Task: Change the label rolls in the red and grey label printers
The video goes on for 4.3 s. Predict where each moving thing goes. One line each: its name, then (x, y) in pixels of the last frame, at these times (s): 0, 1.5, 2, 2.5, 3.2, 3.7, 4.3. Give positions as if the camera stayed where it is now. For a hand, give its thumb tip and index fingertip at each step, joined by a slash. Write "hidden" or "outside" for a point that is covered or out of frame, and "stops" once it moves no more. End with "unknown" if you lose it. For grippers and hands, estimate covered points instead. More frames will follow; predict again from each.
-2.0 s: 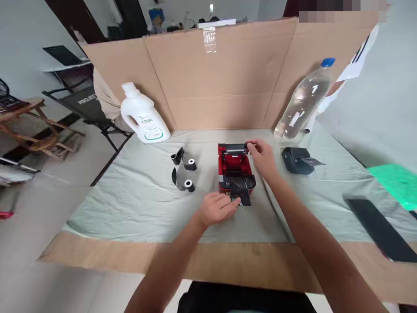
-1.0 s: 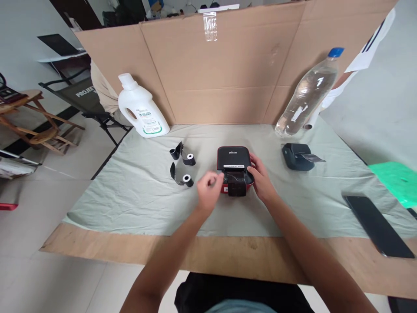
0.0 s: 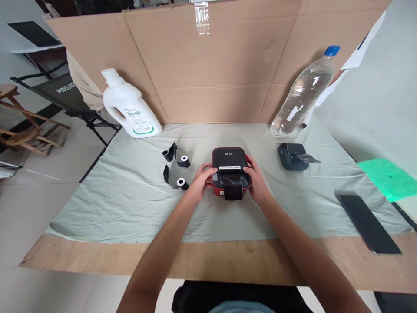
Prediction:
red and black label printer: (230, 170) (124, 140) (144, 146) (145, 147) stops
small dark grey label printer: (293, 156) (293, 156) (293, 156) (293, 156) (294, 158) (272, 167) (241, 180)
right hand: (244, 167)/(243, 155) (129, 158)/(143, 131) (145, 163)/(155, 144) (214, 147)/(211, 142) (292, 169)/(316, 161) unknown

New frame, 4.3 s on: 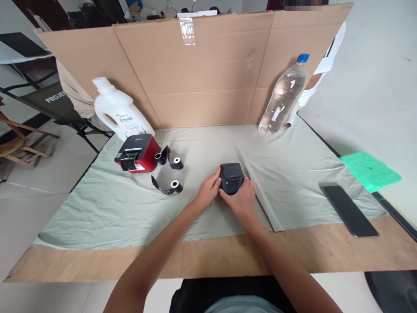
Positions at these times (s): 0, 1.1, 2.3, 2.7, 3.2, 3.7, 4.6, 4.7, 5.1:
black label roll with white core: hidden hidden hidden (232, 186) (232, 186) (231, 179) (225, 171) (219, 176) (188, 169)
left hand: (219, 179)/(221, 168) (217, 185)/(222, 176) (224, 187)/(220, 175) (225, 187)/(221, 175) (225, 187)/(221, 175) (225, 187)/(221, 175) (225, 187)/(221, 176) (225, 187)/(221, 179) (225, 187)/(223, 182)
right hand: (221, 188)/(240, 175) (229, 196)/(234, 175) (242, 185)/(236, 173) (245, 174)/(237, 164) (234, 169)/(232, 167) (229, 177)/(228, 171) (229, 170)/(227, 168) (223, 176)/(222, 171) (191, 168)/(191, 162)

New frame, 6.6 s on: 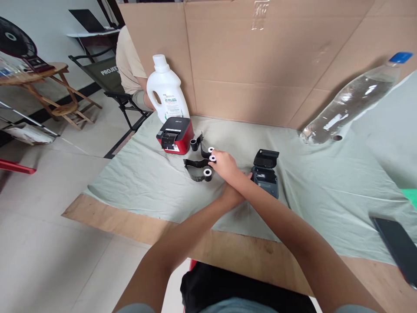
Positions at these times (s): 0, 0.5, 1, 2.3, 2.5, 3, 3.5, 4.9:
small dark grey label printer: (265, 176) (265, 176) (267, 185) (266, 178) (266, 182) (266, 185) (267, 184) (263, 185)
black label roll with white core: (207, 174) (205, 172) (260, 173) (266, 187) (266, 190) hidden hidden hidden
left hand: (254, 191)/(251, 174) (256, 190)/(251, 175) (256, 184)/(254, 167) (262, 202)/(268, 201) (262, 204)/(267, 203) (262, 203)/(269, 203) (264, 206)/(270, 205) (257, 210)/(260, 210)
right hand: (211, 163)/(211, 159) (211, 177)/(202, 172) (265, 173)/(253, 161) (277, 159)/(276, 150) (278, 167)/(276, 165) (269, 176)/(265, 169) (273, 169)/(262, 164) (264, 179)/(262, 169)

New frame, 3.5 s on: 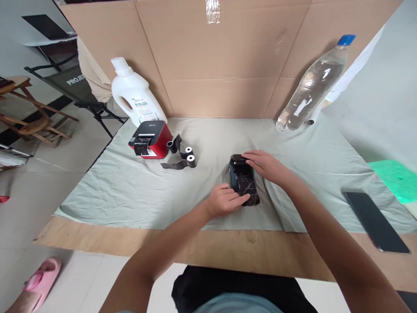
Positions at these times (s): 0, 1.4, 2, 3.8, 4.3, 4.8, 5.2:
red and black label printer: (150, 139) (150, 139) (150, 139) (142, 133) (210, 133) (235, 161) (238, 162)
small dark grey label printer: (242, 177) (242, 178) (275, 146) (294, 155) stops
left hand: (242, 199)/(248, 196) (239, 203)/(243, 202) (248, 216)/(251, 201) (121, 141)/(129, 140) (180, 137)/(185, 126) unknown
right hand: (248, 161)/(238, 157) (243, 171)/(241, 162) (268, 149)/(279, 132) (138, 137)/(148, 121) (222, 146)/(230, 120) (248, 170)/(252, 151) (257, 166)/(248, 154)

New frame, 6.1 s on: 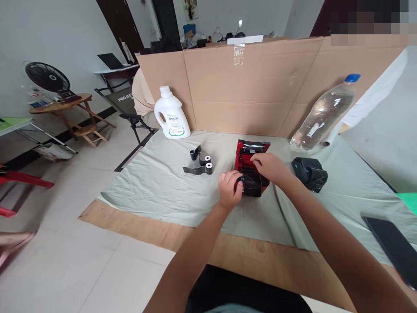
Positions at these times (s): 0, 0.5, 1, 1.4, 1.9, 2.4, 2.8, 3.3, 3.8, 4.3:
black label roll with white core: (208, 167) (208, 167) (208, 167) (208, 167) (204, 163) (251, 167) (249, 167) (247, 166) (247, 169) (250, 172)
black label roll with white core: (251, 178) (249, 169) (192, 162) (190, 180) stops
left hand: (241, 181)/(244, 176) (240, 180)/(244, 175) (237, 177)/(241, 171) (239, 179)/(241, 170) (240, 181)/(242, 172) (248, 181)/(239, 167) (248, 184)/(253, 181) (251, 184)/(254, 181) stops
right hand: (256, 161)/(252, 164) (247, 164)/(251, 165) (191, 164)/(192, 158) (189, 179)/(193, 172) (205, 167)/(207, 167) (252, 169)/(255, 171) (253, 166)/(248, 161) (253, 168)/(250, 167) (252, 168)/(249, 168) (260, 145)/(257, 144)

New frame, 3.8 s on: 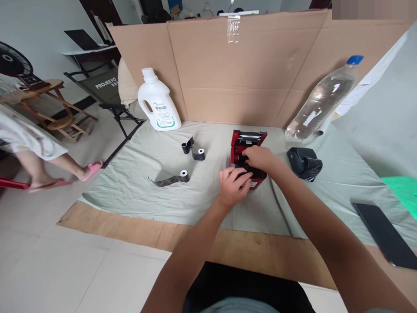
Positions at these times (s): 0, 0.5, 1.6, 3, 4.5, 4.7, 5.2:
left hand: (248, 178)/(252, 175) (248, 179)/(253, 177) (253, 173)/(251, 187) (246, 184)/(238, 196) (244, 172)/(245, 176) (242, 168)/(240, 162) (239, 172)/(239, 163)
right hand: (249, 160)/(245, 160) (257, 135)/(254, 134) (258, 154)/(262, 143) (261, 148)/(255, 146) (257, 160)/(256, 147) stops

